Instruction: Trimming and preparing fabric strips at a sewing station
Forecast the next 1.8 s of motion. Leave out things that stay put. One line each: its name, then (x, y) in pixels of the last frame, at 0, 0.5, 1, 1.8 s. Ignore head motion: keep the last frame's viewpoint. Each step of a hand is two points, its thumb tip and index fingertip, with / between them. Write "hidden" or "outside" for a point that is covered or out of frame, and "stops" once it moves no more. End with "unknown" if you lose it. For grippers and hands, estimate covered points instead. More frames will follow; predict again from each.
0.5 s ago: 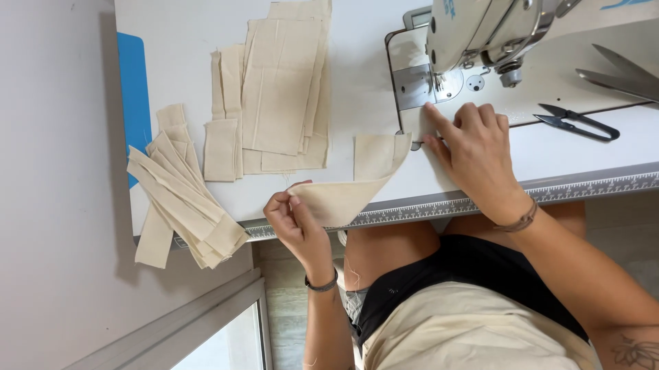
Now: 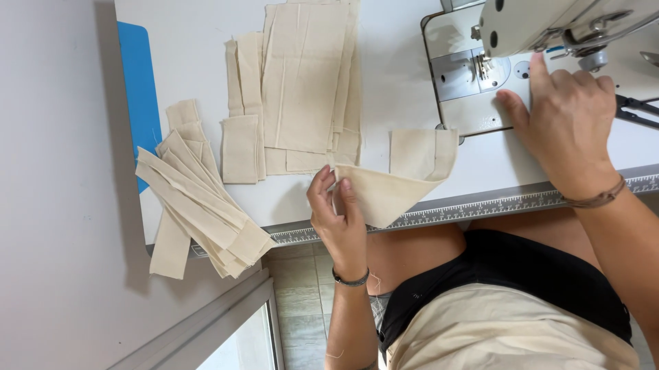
beige fabric strip: (399, 183) (415, 184) (519, 197) (377, 152)
left hand: (344, 183)/(327, 169) (341, 185)/(323, 171) (402, 179)/(375, 161) (349, 220)/(333, 217)
right hand: (496, 90)/(536, 59) (481, 177)/(482, 170) (623, 187)/(615, 185) (573, 133)/(575, 119)

